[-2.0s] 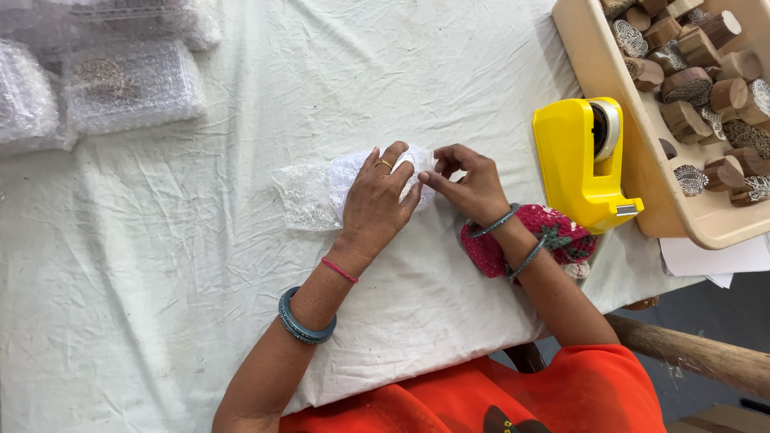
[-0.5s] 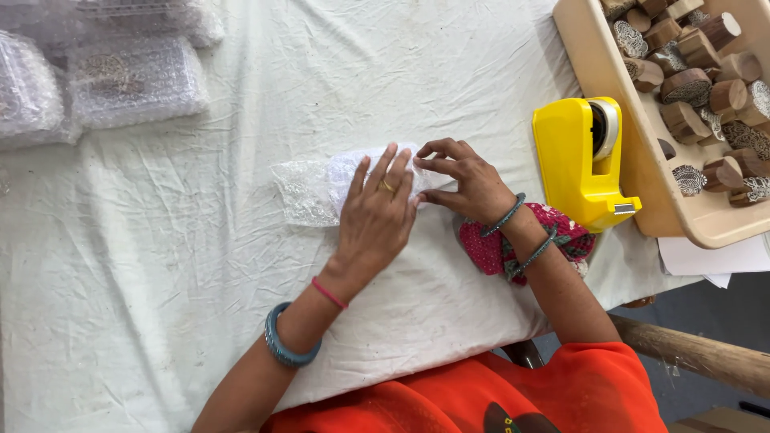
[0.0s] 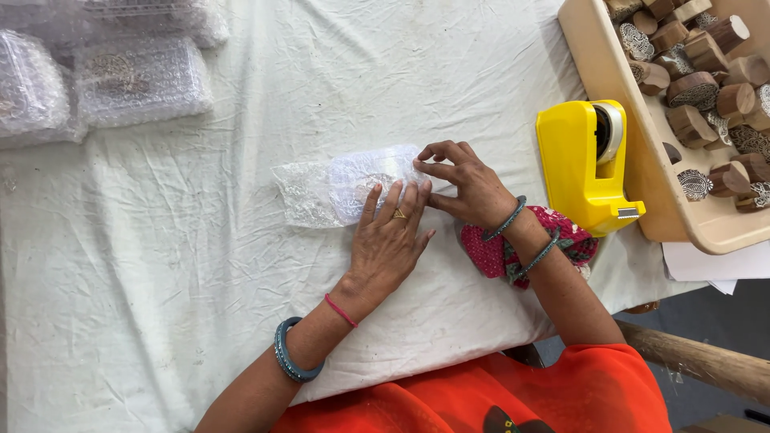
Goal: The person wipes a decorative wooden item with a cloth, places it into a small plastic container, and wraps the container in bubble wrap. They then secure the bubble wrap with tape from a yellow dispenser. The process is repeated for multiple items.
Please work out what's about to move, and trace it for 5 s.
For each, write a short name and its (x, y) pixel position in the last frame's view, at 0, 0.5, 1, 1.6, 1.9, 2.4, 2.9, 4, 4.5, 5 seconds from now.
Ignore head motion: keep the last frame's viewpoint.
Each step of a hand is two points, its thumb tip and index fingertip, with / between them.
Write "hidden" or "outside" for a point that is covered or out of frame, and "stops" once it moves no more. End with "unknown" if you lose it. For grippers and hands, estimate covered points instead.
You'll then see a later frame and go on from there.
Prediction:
strip of clear tape: hidden hidden hidden (625, 169) (637, 192) (630, 227) (448, 185) (406, 172) (418, 165) hidden
left hand: (433, 232)/(424, 182) (437, 233)/(419, 179) (432, 229)/(417, 179) (423, 218)/(419, 178) (408, 207)/(418, 182) (414, 208)/(422, 179) (398, 205)/(418, 176) (398, 204)/(415, 171) (400, 204)/(419, 175) (400, 199)/(402, 194)
right hand: (425, 200)/(415, 167) (427, 208)/(416, 165) (666, 179)/(664, 178) (638, 188)/(636, 191) (655, 220)/(648, 226) (632, 232)/(630, 237) (453, 184)/(459, 183) (408, 168)/(419, 166) (419, 168)/(451, 163) (441, 167)/(441, 161)

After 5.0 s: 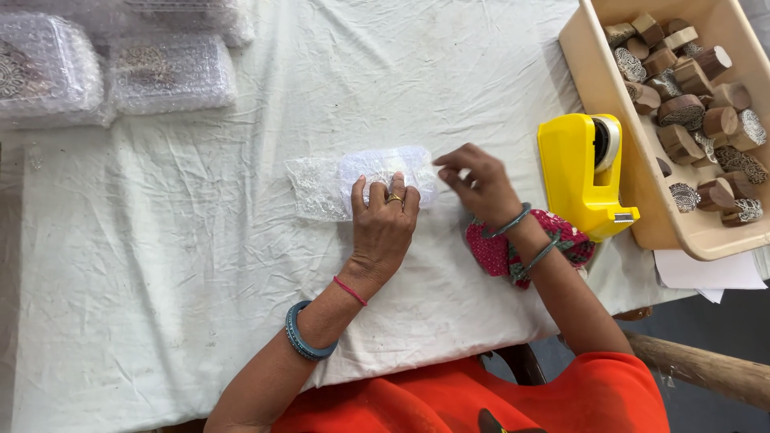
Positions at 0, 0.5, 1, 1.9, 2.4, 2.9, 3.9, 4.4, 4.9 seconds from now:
left hand: (402, 200)/(404, 195) (413, 207)/(406, 170) (291, 182)/(286, 161) (301, 167)/(308, 167) (304, 168)/(297, 152) (306, 177)/(316, 176) (331, 177)/(332, 173) (340, 178)/(331, 158) (316, 173)/(320, 161)
right hand: (442, 171)/(441, 165) (433, 178)/(427, 163) (393, 185)/(383, 176) (350, 206)/(347, 198) (346, 205)/(339, 176) (345, 198)/(342, 181) (350, 201)/(340, 187) (358, 192)/(346, 161) (357, 182)/(351, 176)

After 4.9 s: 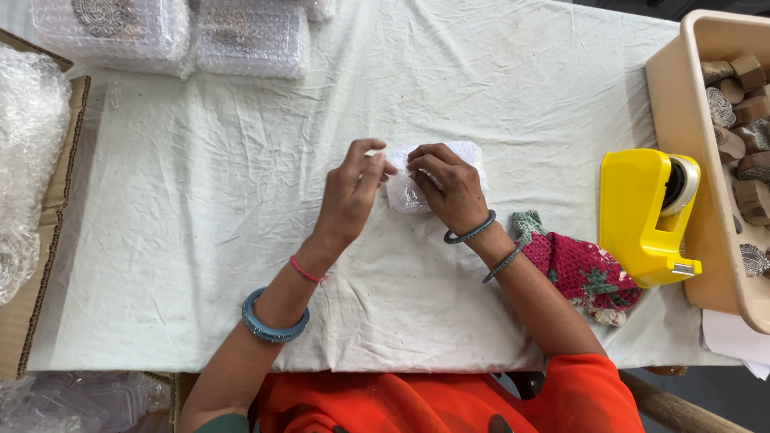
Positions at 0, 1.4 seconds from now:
left hand: (380, 156)/(384, 145) (390, 196)/(402, 162)
right hand: (416, 173)/(411, 166) (441, 219)/(472, 148)

